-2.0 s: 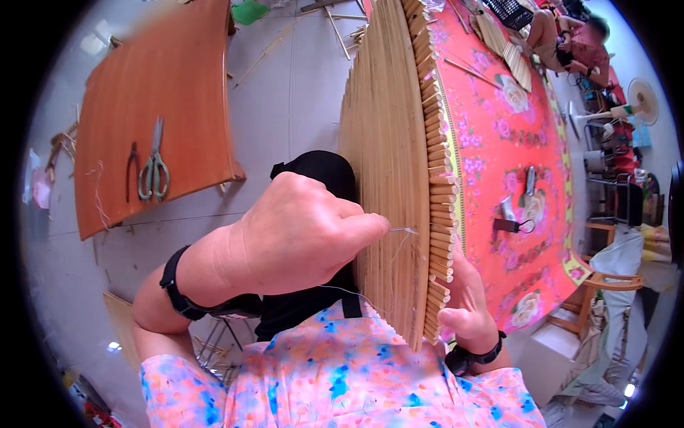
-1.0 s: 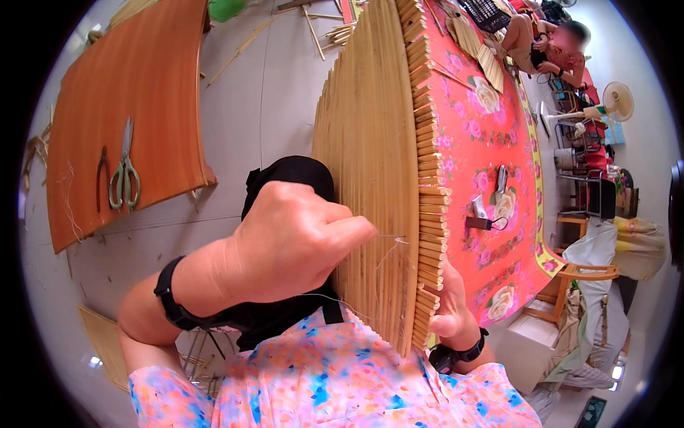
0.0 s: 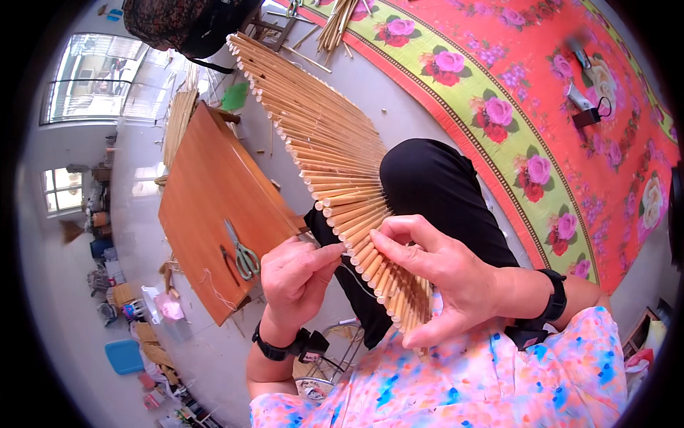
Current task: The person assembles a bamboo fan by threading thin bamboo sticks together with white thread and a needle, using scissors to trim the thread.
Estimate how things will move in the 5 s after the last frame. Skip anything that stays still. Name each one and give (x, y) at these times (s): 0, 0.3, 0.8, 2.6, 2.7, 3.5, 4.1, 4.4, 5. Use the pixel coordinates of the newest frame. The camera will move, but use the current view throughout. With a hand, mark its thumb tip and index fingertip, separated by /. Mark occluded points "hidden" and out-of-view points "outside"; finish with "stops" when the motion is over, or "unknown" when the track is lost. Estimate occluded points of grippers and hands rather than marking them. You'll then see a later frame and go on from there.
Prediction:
bamboo stick fan panel: (337, 177) (333, 174) (334, 176) (351, 109) (364, 107) (397, 149) (369, 150) (364, 154) (362, 141)
left hand: (341, 258)/(340, 249) (332, 252)/(328, 251) (329, 258)/(324, 256) (333, 162)/(324, 144) (351, 163)/(340, 143) (478, 259)/(433, 197) (467, 267)/(417, 207) (267, 213)/(252, 214) (243, 248)/(236, 254)
right hand: (403, 340)/(377, 237) (391, 339)/(371, 238) (392, 337)/(366, 238) (419, 133)/(417, 102) (434, 131)/(428, 104) (433, 46)/(426, 60) (414, 97)/(413, 78) (425, 92)/(429, 80) (436, 96)/(425, 67)

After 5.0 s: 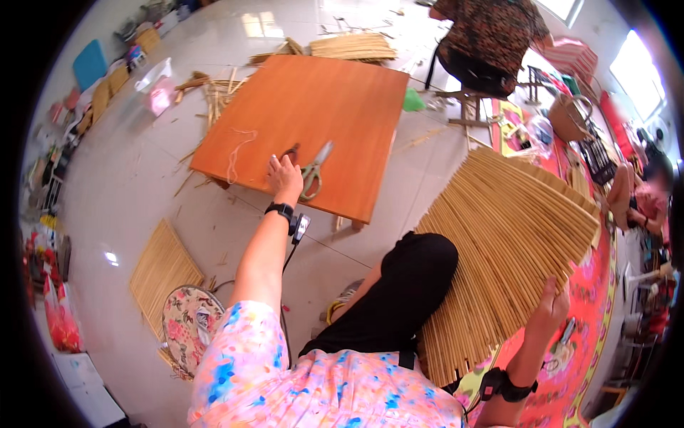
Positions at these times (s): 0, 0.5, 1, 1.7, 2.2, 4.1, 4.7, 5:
bamboo stick fan panel: (504, 251) (504, 247) (509, 257) (506, 250) (506, 247) (526, 262) stops
needle with white thread: hidden hidden hidden hidden hidden (513, 259) (472, 241) (381, 167)
dark metal pliers: (291, 154) (284, 154) (341, 150) (513, 290) (516, 287) (341, 191) stops
left hand: (296, 166)/(285, 160) (284, 167)/(277, 163) (321, 151)/(331, 151) (495, 316)/(497, 304) (494, 312)/(492, 306) (506, 255)/(510, 252) (469, 220)/(478, 224) (371, 132)/(377, 135)
right hand: (553, 276)/(554, 263) (539, 273)/(544, 261) (539, 269)/(536, 267) (548, 266)/(542, 259) (543, 265)/(543, 262) (511, 306)/(528, 270) (525, 311)/(521, 312) (546, 297)/(542, 293)

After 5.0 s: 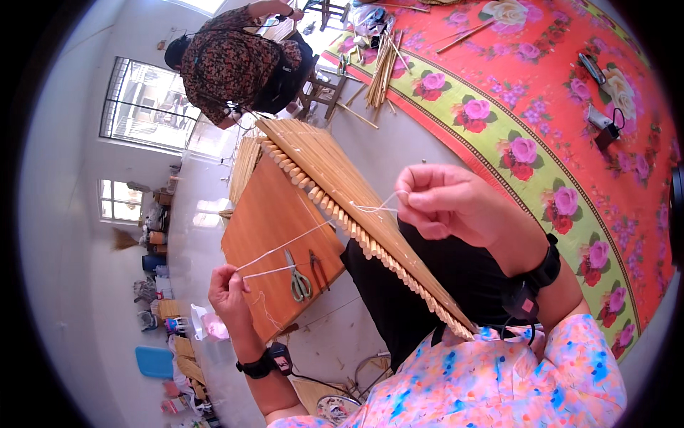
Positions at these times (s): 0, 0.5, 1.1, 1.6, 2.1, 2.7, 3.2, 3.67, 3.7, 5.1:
bamboo stick fan panel: (353, 212) (353, 212) (331, 204) (332, 198) (360, 216) (363, 209) (363, 209) (363, 209) (363, 209) (368, 197)
needle with white thread: (262, 273) (254, 321) (249, 323) (253, 319) (279, 321) (275, 311) (382, 322) (368, 268) (358, 278) (344, 219)
left hand: (235, 274)/(236, 272) (228, 318)/(230, 318) (229, 322)/(228, 321) (240, 321)/(239, 322) (268, 321)/(267, 320) (251, 303)/(253, 298) (357, 327)/(356, 318) (367, 278)/(359, 276) (354, 261)/(346, 264) (341, 239)/(337, 224)
right hand: (413, 194)/(407, 196) (360, 250)/(365, 199) (353, 275)/(354, 231) (355, 272)/(347, 211) (371, 242)/(365, 196) (356, 349)/(350, 348) (407, 327)/(406, 328) (412, 264)/(405, 241) (410, 240)/(400, 209) (390, 190)/(403, 181)

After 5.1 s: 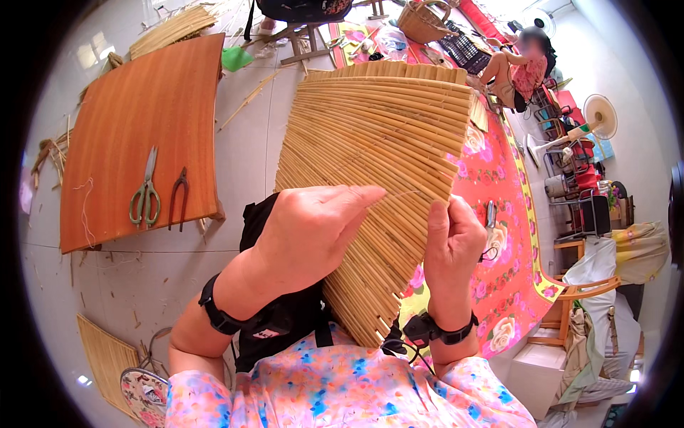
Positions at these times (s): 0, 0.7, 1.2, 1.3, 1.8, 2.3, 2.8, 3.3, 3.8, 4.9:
bamboo stick fan panel: (374, 182) (373, 180) (373, 181) (373, 181) (373, 179) (331, 175) (318, 152) (312, 147) (315, 147) (323, 148)
needle with white thread: (398, 195) (397, 199) (397, 200) (398, 200) (403, 198) (326, 204) (305, 207) hidden hidden hidden
left hand: (362, 207)/(379, 191) (364, 206)/(374, 198) (363, 206)/(374, 199) (364, 207)/(374, 198) (354, 212)/(379, 197) (295, 213)/(310, 203) (297, 203)/(305, 195) (292, 199)/(285, 195) (299, 201)/(283, 200) (324, 213)/(334, 199)
right hand: (431, 201)/(431, 200) (430, 200)/(433, 209) (429, 202)/(432, 210) (430, 201)/(432, 207) (424, 201)/(426, 203) (343, 246)/(378, 196) (347, 254)/(382, 212) (344, 257)/(381, 214) (346, 257)/(386, 212) (345, 218)/(384, 228)

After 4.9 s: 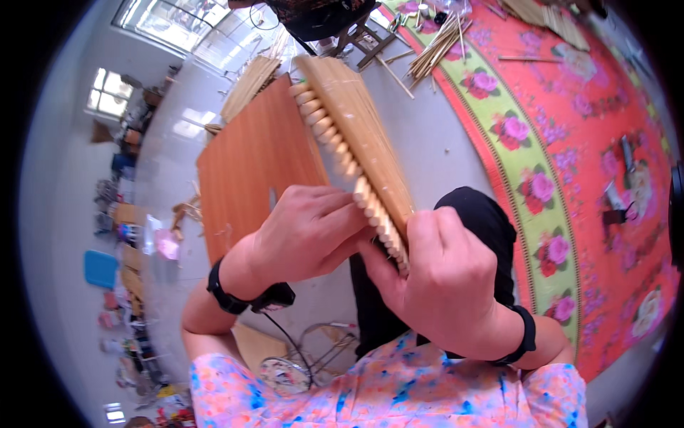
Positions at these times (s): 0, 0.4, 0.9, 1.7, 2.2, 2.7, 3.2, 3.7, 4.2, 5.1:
bamboo stick fan panel: (363, 166) (394, 163) (414, 175) (422, 169) (423, 167) (424, 166) (421, 167) (419, 168) (418, 169) (400, 173)
needle with white thread: hidden hidden (347, 220) (437, 193) (444, 191) (432, 192) (436, 194) (432, 195) (438, 192) (382, 207)
left hand: (363, 235)/(362, 222) (403, 219)/(387, 210) (329, 233)/(313, 234) (408, 214)/(410, 196) (418, 209)/(417, 195) (398, 207)/(403, 192) (406, 214)/(408, 199) (404, 212)/(405, 198) (409, 210)/(408, 200) (352, 217)/(362, 210)
right hand: (370, 240)/(414, 242) (425, 216)/(448, 226) (468, 198)/(484, 191) (466, 190)/(484, 200) (467, 191)/(481, 177) (467, 195)/(483, 188) (464, 194)/(478, 188) (462, 195)/(475, 185) (460, 195)/(474, 185) (417, 252)/(434, 205)

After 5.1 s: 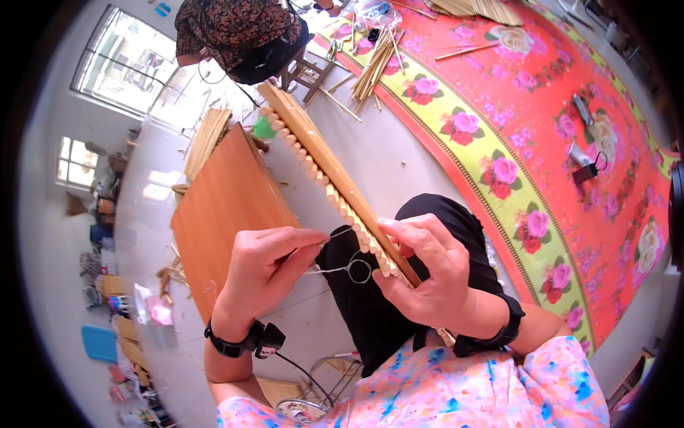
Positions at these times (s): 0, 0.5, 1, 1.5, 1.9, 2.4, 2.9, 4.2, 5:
bamboo stick fan panel: (347, 198) (335, 186) (337, 183) (337, 188) (330, 194) (325, 199) (318, 208) (347, 161) (364, 188)
needle with white thread: (339, 233) (321, 248) hidden hidden hidden hidden hidden hidden (363, 212)
left hand: (314, 249)/(321, 240) (307, 252)/(312, 244) (312, 252)/(310, 244) (301, 259)/(296, 258) (290, 273)/(289, 254) (279, 269)/(273, 253) (272, 288)/(268, 267) (365, 219)/(358, 210) (343, 233)/(341, 219)
right hand: (382, 267)/(384, 221) (375, 278)/(378, 228) (374, 277)/(375, 230) (369, 284)/(369, 238) (359, 295)/(353, 253) (354, 309)/(346, 262) (345, 316)/(333, 271) (377, 219)/(403, 216) (414, 185)/(431, 199)

